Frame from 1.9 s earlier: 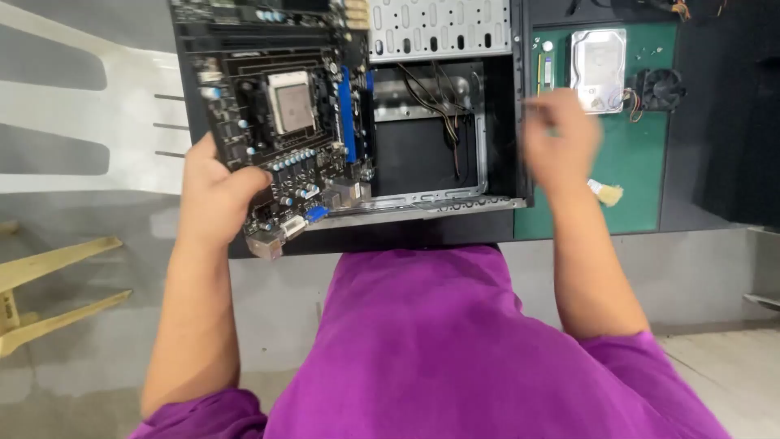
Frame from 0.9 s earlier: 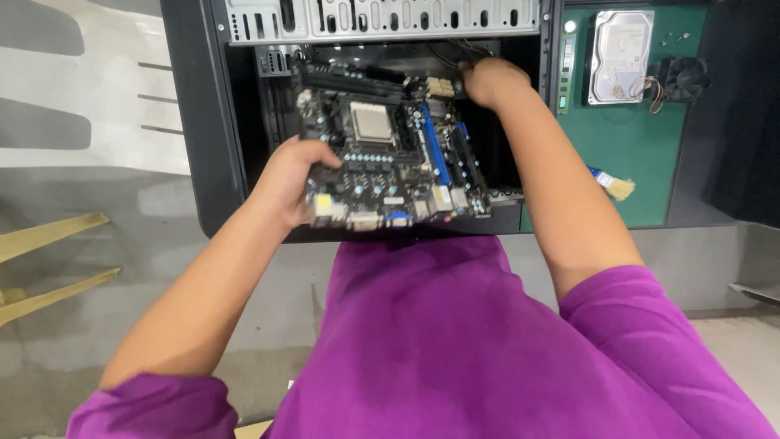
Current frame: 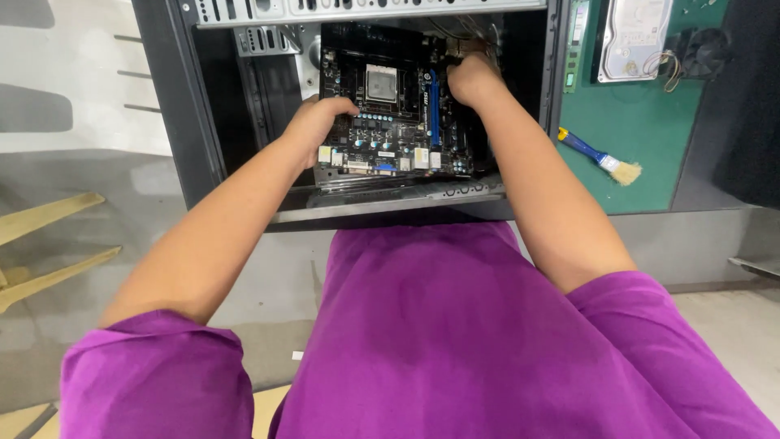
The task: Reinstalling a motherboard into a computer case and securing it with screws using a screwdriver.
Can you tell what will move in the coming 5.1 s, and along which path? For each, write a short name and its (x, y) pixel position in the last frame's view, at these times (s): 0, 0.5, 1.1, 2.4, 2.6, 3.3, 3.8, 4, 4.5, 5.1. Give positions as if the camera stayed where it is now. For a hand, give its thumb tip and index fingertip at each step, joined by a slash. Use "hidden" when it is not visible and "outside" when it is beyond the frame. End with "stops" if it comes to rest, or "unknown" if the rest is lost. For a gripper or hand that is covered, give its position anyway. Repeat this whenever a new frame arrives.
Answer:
black motherboard: (392, 107) (383, 116) (375, 118) stops
left hand: (357, 112)/(334, 106) (362, 144)/(317, 134) (349, 160)/(312, 151) (348, 168)/(310, 150) (350, 170)/(311, 153) (351, 173)/(313, 154) (317, 93)/(329, 42) (358, 107)/(343, 38) (331, 98)/(341, 50) (320, 94)/(338, 44)
right hand: (449, 67)/(467, 68) (448, 77)/(471, 54) (443, 79)/(454, 67) (443, 97)/(451, 63) (442, 99)/(457, 51) (441, 102)/(465, 50) (441, 105)/(458, 51) stops

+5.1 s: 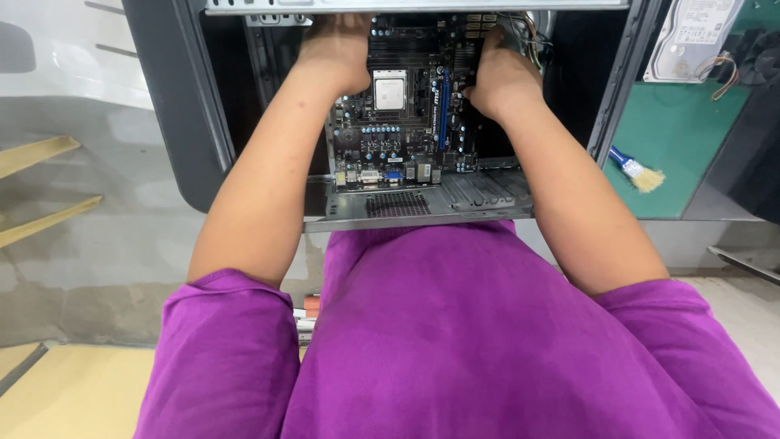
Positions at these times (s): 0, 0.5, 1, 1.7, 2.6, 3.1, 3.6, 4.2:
left hand: (341, 74)/(364, 12) (341, 72)/(360, 24) (353, 73)/(368, 19) (346, 72)/(367, 10) (383, 72)/outside (325, 141)/(318, 109) (396, 151)/(386, 111) (725, 155)/(751, 112)
right hand: (469, 91)/(499, 30) (468, 92)/(488, 60) (467, 94)/(490, 57) (464, 95)/(492, 47) (563, 124)/(565, 98) (532, 105)/(528, 82) (756, 106)/(768, 94) outside

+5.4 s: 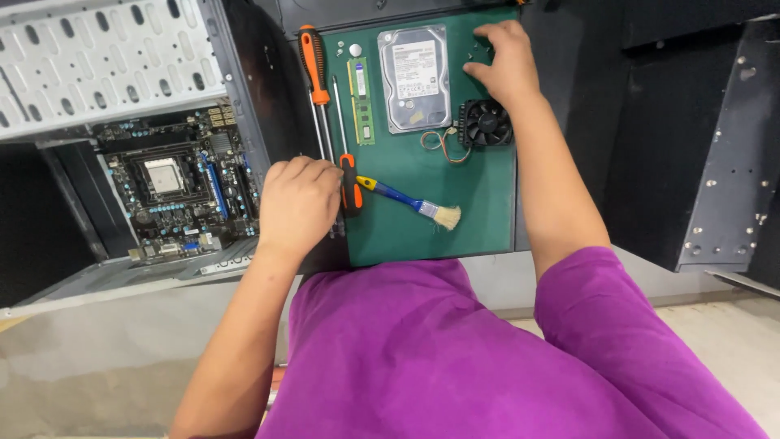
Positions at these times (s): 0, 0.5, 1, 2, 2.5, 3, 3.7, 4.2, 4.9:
handful of small screws: hidden hidden hidden (366, 22) hidden hidden (419, 56) (413, 108) hidden
left hand: (333, 180)/(337, 177) (330, 178)/(333, 176) (327, 183)/(328, 186) (323, 182)/(326, 189) (324, 182)/(325, 191) (324, 180)/(326, 191) (325, 181)/(327, 192) (327, 181)/(329, 190) (329, 182)/(329, 186)
right hand: (467, 67)/(477, 31) (461, 49)/(456, 39) (364, 64)/(350, 60) (364, 15)/(361, 5) (355, 52)/(354, 56) (371, 53)/(363, 56) (424, 32)/(417, 23) (458, 69)/(399, 70) (494, 57)/(494, 57)

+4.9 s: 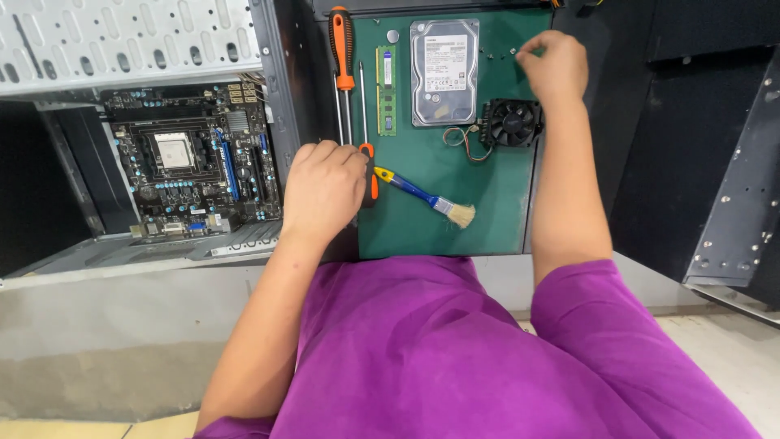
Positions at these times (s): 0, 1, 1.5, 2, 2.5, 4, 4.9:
silver hard drive: (444, 72) (452, 60) (447, 72) (444, 69) (451, 67) (466, 67) (472, 48)
left hand: (358, 165)/(356, 170) (358, 166)/(357, 172) (356, 165)/(355, 175) (353, 167)/(353, 175) (351, 167)/(353, 176) (450, 101)/(429, 99) (442, 74)/(441, 73)
right hand: (523, 55)/(524, 55) (421, 75)/(420, 45) (344, 98)/(334, 72) (413, 66)/(447, 37) (427, 70)/(498, 28) (506, 77)/(511, 92) (555, 99)/(548, 102)

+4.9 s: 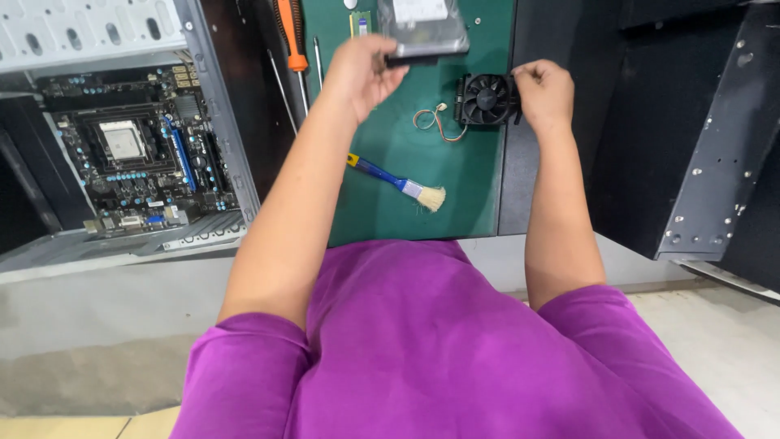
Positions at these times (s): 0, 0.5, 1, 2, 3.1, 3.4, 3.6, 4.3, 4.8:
silver hard drive: (420, 17) (415, 48) (408, 45) stops
left hand: (392, 47)/(393, 47) (396, 79)/(382, 76) (386, 102)/(371, 83) (373, 153)/(360, 108) (376, 157)/(359, 114) (375, 158)/(359, 114) (375, 157)/(358, 114) (438, 125)/(450, 122) (411, 141)/(419, 119)
right hand: (520, 71)/(513, 75) (525, 62)/(520, 63) (481, 5)/(484, 10) (485, 17)/(488, 23) (446, 29)/(446, 22) (412, 41)/(415, 32) (417, 37)/(423, 37) (448, 171)/(458, 136) (475, 28)/(498, 34)

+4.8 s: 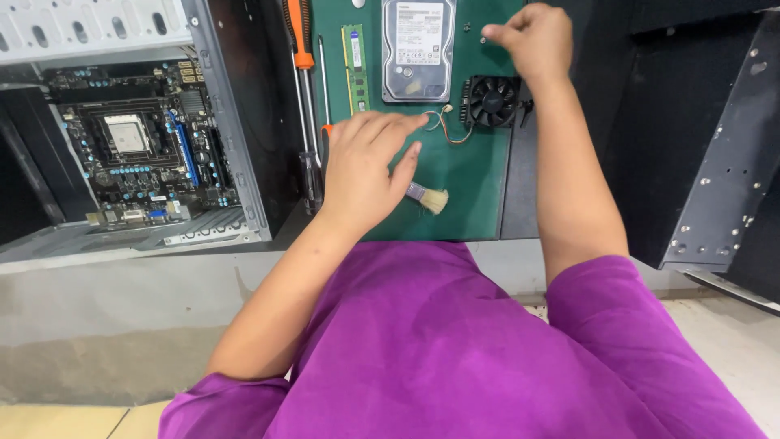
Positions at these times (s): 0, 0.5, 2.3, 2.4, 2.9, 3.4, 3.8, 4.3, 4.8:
left hand: (416, 143)/(425, 120) (412, 175)/(410, 152) (378, 232)/(380, 205) (393, 256)/(408, 240) (175, 158)/(203, 143) (109, 136)/(126, 129) outside/(15, 93) (4, 153)/(32, 139) (59, 156)/(86, 150)
right hand: (484, 30)/(507, 36) (659, 27)/(669, 10) outside outside (188, 191)/(147, 184) (93, 176)/(65, 169) (143, 137)/(143, 128) (314, 126)/(313, 122) (323, 159)/(335, 147)

